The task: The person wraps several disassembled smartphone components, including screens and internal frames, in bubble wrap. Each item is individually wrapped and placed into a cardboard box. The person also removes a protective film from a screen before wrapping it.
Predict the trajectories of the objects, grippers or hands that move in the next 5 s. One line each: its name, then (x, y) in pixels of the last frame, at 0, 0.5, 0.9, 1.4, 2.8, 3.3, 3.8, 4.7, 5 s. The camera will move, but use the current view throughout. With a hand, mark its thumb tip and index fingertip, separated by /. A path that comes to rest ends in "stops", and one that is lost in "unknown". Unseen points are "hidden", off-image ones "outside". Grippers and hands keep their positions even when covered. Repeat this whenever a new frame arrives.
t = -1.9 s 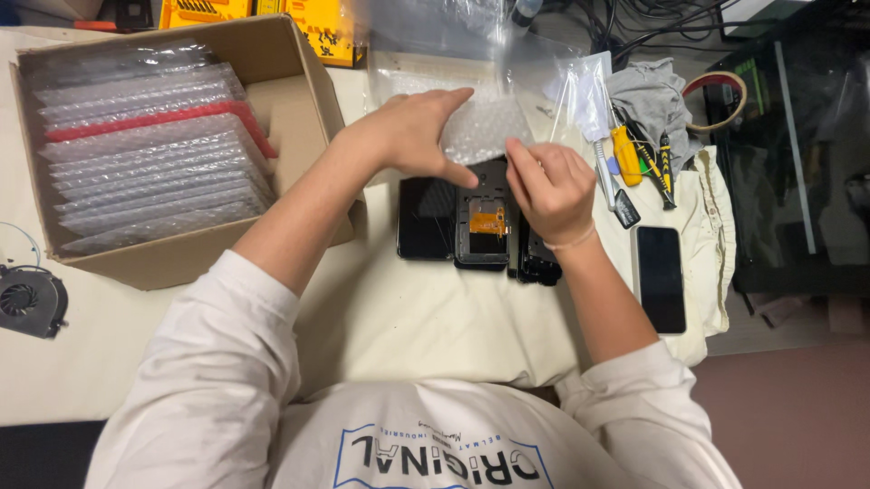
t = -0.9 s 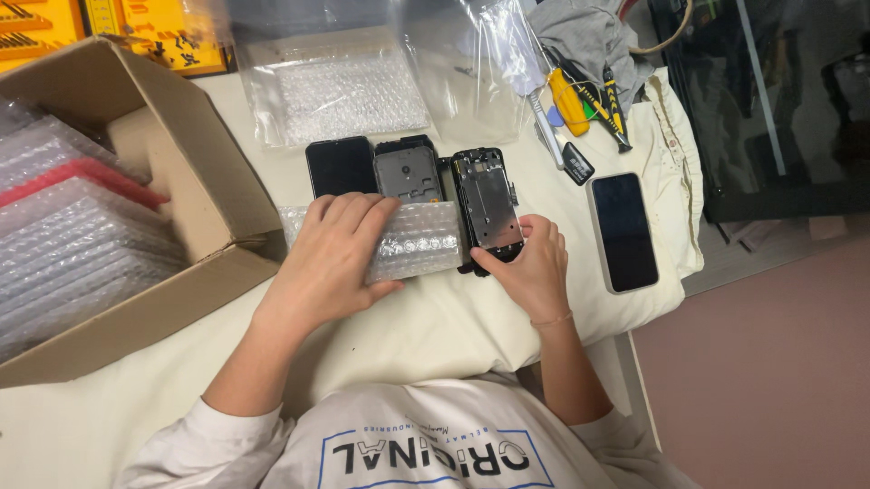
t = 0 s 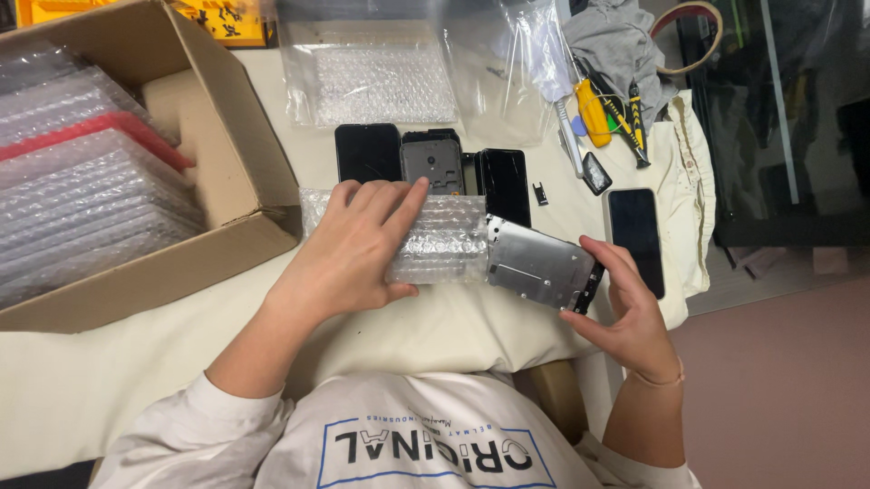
bubble wrap pouch: (397, 238) (401, 244) (413, 248) (399, 238) (371, 313) (59, 299) (49, 129) (100, 251) (103, 253)
phone screen with silver metal backplate: (538, 264) (488, 253) (465, 256) (449, 240) (382, 323) (37, 311) (28, 146) hidden hidden
left hand: (410, 296)/(424, 185) (410, 291)/(438, 192) (422, 292)/(449, 194) (415, 282)/(427, 182) (309, 309)/(257, 258) outside (28, 270)/(23, 262) (13, 265)/(23, 262) (39, 279)/(33, 260)
right hand: (556, 317)/(585, 242) (518, 296)/(540, 210) (549, 223)/(561, 180) (542, 207)/(542, 198) (425, 317)/(441, 329) (121, 285)/(59, 258) (104, 185)/(95, 163) (146, 249)/(143, 258) (141, 254)/(141, 262)

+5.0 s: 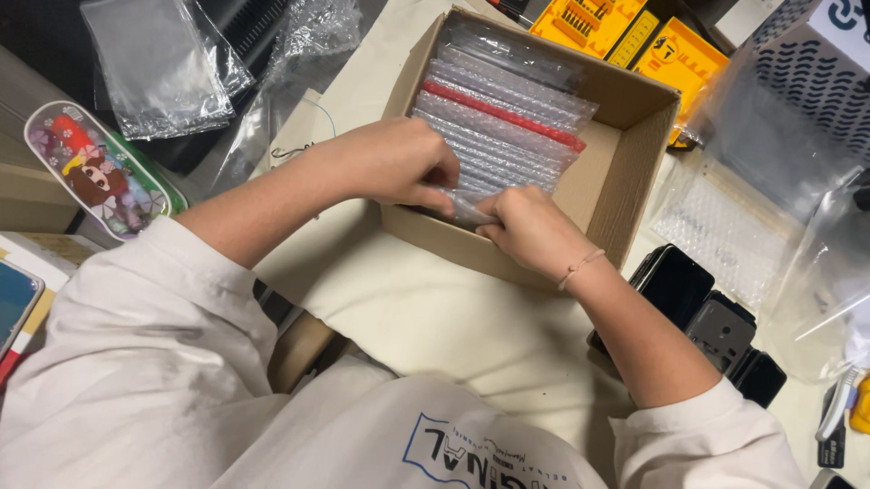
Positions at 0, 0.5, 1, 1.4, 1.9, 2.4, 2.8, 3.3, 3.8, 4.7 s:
bubble wrap pouch: (465, 208) (480, 220) (483, 224) (480, 217) (483, 219) (493, 220) (482, 229) stops
bubble wrap pouch with handwriting: (720, 236) (720, 236) (720, 236) (720, 236) (720, 236) (720, 236) (720, 236) (777, 255) (661, 437) (629, 376)
cracked black phone screen: (756, 380) (756, 380) (756, 380) (756, 380) (756, 380) (756, 380) (756, 380) (756, 380) (756, 380) (740, 397)
left hand: (450, 210)/(445, 190) (438, 195)/(442, 186) (446, 191)/(442, 189) (444, 181)/(444, 182) (469, 216)/(519, 106) (497, 229)/(531, 110) (600, 305)/(642, 214) (666, 402)/(698, 341) (603, 427)/(720, 419) (591, 412)/(674, 350)
right hand: (488, 230)/(477, 232) (511, 241)/(514, 238) (519, 249)/(542, 222) (498, 247)/(533, 199) (527, 236)/(533, 169) (748, 236)/(752, 226) (716, 281)/(738, 245) (819, 285)/(819, 271) (712, 445)/(724, 416) (706, 431)/(745, 447)

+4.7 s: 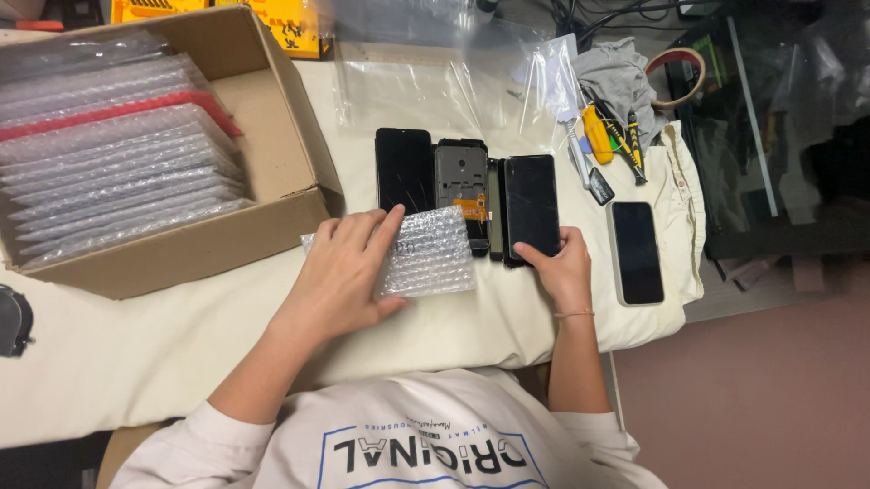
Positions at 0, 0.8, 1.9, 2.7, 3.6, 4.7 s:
bubble wrap pouch with handwriting: (394, 254) (379, 253) (392, 256) (405, 276) (209, 115) (131, 229)
cracked black phone screen: (531, 206) (545, 244) (444, 263) (426, 279) (248, 117) hidden
left hand: (396, 304)/(399, 209) (388, 280)/(397, 220) (394, 282)/(412, 212) (409, 301)/(439, 241) (159, 238)/(160, 228) (100, 243)/(113, 234)
right hand: (515, 248)/(551, 238) (598, 235)/(597, 237) (488, 275)/(488, 254) (458, 287)/(486, 247) (291, 170)/(305, 147) (225, 211)/(215, 210)

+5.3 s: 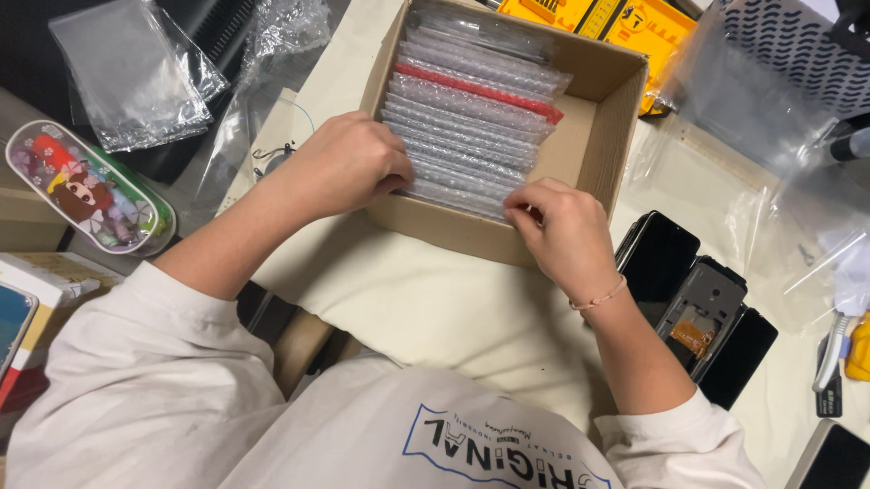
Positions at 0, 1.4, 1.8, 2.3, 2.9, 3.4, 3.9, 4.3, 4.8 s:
clear plastic sleeve: hidden (858, 274) (740, 407) (614, 379) (640, 345) (520, 366) (485, 340) (586, 394) (595, 393)
black phone screen with orange flex cable: (737, 357) (737, 357) (737, 357) (737, 357) (732, 365) (741, 364) (786, 403) (838, 457) (802, 442)
left hand: (398, 183)/(401, 181) (595, 356)/(602, 342) outside/(848, 370) (666, 375)/(677, 372) (630, 329)/(613, 317) (457, 333)/(436, 303) (551, 401)/(573, 380) (667, 382)/(662, 394) (659, 386)/(667, 377)
right hand: (513, 214)/(508, 211) (867, 319)/(865, 318) (818, 463)/(802, 459) (692, 402)/(681, 388) (693, 391)/(735, 417) (694, 391)/(744, 417) (780, 436)/(790, 438) outside outside

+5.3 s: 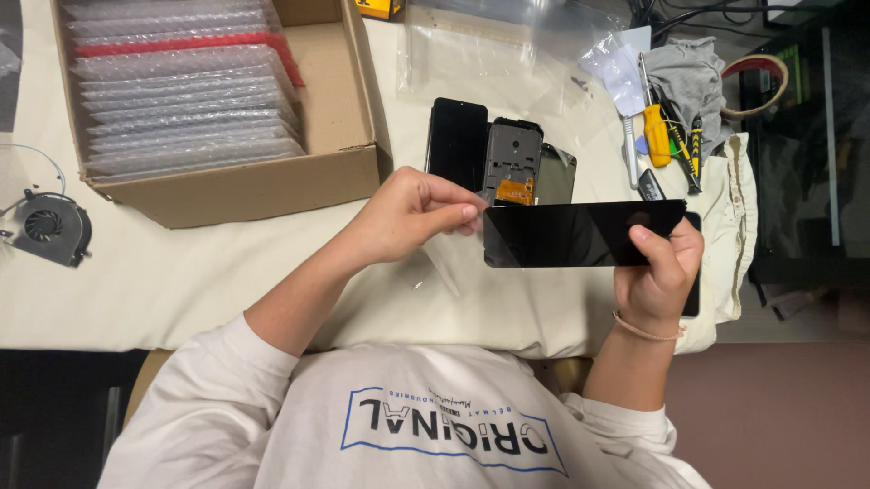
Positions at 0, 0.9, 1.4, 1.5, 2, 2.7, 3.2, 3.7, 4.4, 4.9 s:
clear plastic sleeve: (449, 265) (448, 267) (448, 270) (448, 271) (441, 259) (450, 269) (451, 270) (446, 274) (433, 187) (444, 175)
black phone screen with orange flex cable: (585, 234) (554, 242) (553, 246) (557, 247) (555, 221) (564, 248) (550, 251) (543, 259) (540, 212) (554, 213)
left hand: (474, 214)/(487, 208) (463, 240)/(474, 234) (464, 245)/(476, 232) (461, 240)/(471, 228) (472, 241)/(482, 216) (464, 239)/(474, 226) (467, 257)/(476, 231) (466, 256)/(471, 239) (484, 247)/(478, 218) (465, 221)/(460, 206)
right hand: (638, 226)/(642, 220) (603, 228)/(606, 228) (607, 236)/(609, 239) (612, 241)/(614, 239) (602, 224)/(605, 215) (619, 246)/(620, 246) (603, 246)/(604, 245) (591, 256)/(588, 253) (589, 229)/(592, 183) (598, 244)/(625, 186)

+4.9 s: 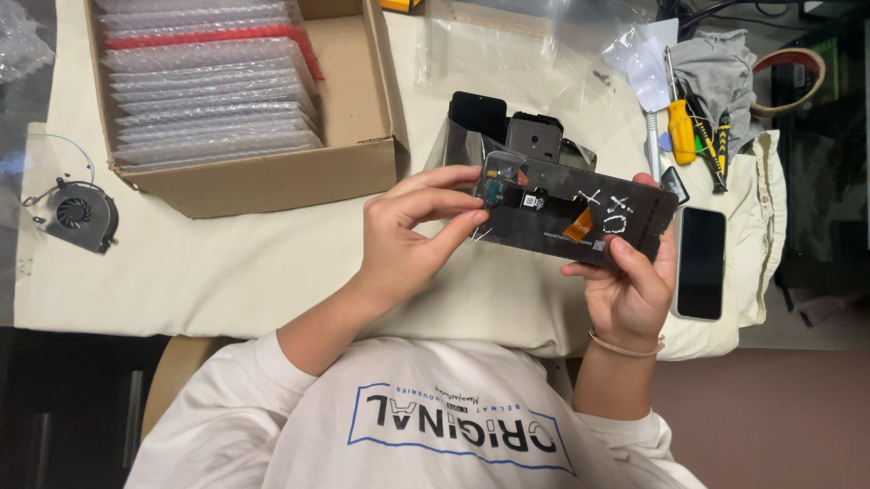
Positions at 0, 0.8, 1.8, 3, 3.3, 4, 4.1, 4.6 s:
clear plastic sleeve: (462, 170) (473, 184) (507, 221) (476, 229) (477, 232) (459, 202) (467, 159) (370, 47)
black phone screen with orange flex cable: (575, 209) (585, 216) (516, 216) (486, 204) (483, 205) (461, 197) (467, 159) (370, 47)
left hand: (483, 216)/(479, 201) (484, 211)/(481, 183) (516, 204)/(517, 196) (435, 193)/(450, 197) (447, 197)/(423, 168) (341, 180)/(341, 184) (290, 157)/(297, 158) (325, 180)/(328, 178)
right hand: (619, 242)/(649, 183) (624, 246)/(663, 188) (542, 217)/(548, 209) (517, 208)/(511, 218) (519, 205)/(522, 225) (474, 205)/(481, 214) (490, 157)/(499, 164) outside

